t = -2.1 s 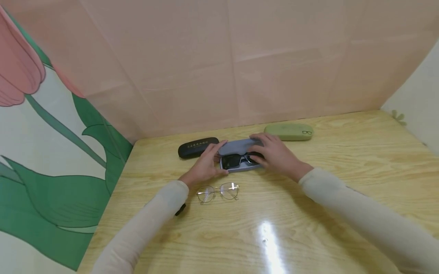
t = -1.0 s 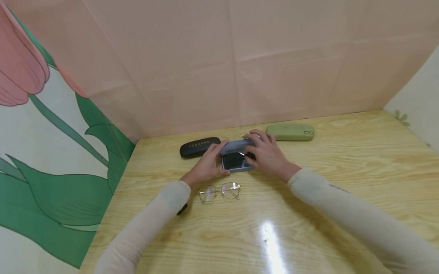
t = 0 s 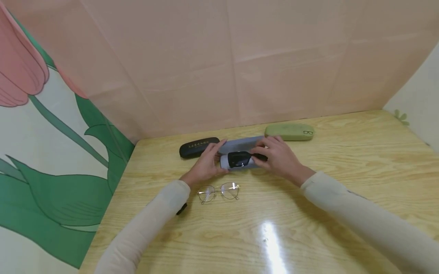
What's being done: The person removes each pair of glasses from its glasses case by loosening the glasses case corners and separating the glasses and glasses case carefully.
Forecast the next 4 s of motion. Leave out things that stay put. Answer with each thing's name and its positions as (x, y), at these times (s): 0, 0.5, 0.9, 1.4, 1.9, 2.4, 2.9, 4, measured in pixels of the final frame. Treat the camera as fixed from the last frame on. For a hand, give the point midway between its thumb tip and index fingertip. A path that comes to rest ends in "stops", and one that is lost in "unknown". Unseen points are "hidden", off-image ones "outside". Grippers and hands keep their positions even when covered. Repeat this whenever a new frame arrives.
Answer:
black sunglasses: (248, 158) (250, 165) (247, 172) stops
right hand: (260, 157) (261, 164) (257, 172) (251, 173) (250, 171) (250, 171) (250, 168) (263, 134)

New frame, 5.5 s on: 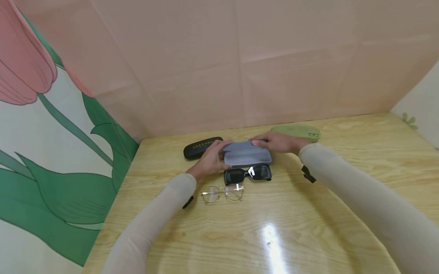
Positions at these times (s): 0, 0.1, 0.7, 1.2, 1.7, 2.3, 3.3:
right hand: (259, 141) (259, 142) (258, 148) (258, 150) (259, 151) (259, 152) (264, 150)

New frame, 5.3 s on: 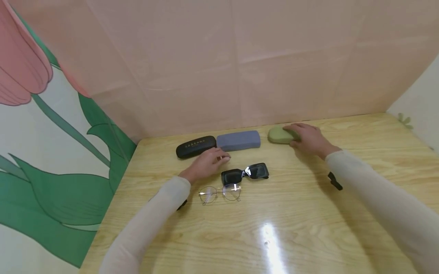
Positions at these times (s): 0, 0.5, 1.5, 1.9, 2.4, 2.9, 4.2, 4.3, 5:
green glasses case: (291, 135) (286, 146) (259, 156) (250, 158) (245, 159) stops
left hand: (238, 160) (245, 172) (239, 162) (241, 159) stops
right hand: (295, 136) (293, 147) (265, 157) (256, 160) (251, 160) (252, 160) (252, 158) (252, 158) (253, 150)

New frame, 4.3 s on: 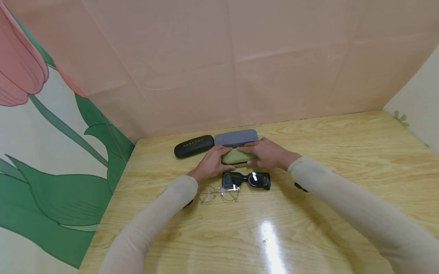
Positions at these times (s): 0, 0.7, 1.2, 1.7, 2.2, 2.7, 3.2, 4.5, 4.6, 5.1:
orange-lens sunglasses: hidden (244, 158) (244, 158) (244, 157) (243, 157) (243, 156) (250, 157) (297, 181) (298, 185) (291, 200)
right hand: (250, 157) (251, 148) (251, 144) (253, 152) (250, 153) (252, 153) (260, 153) (307, 179) (309, 183) (300, 197)

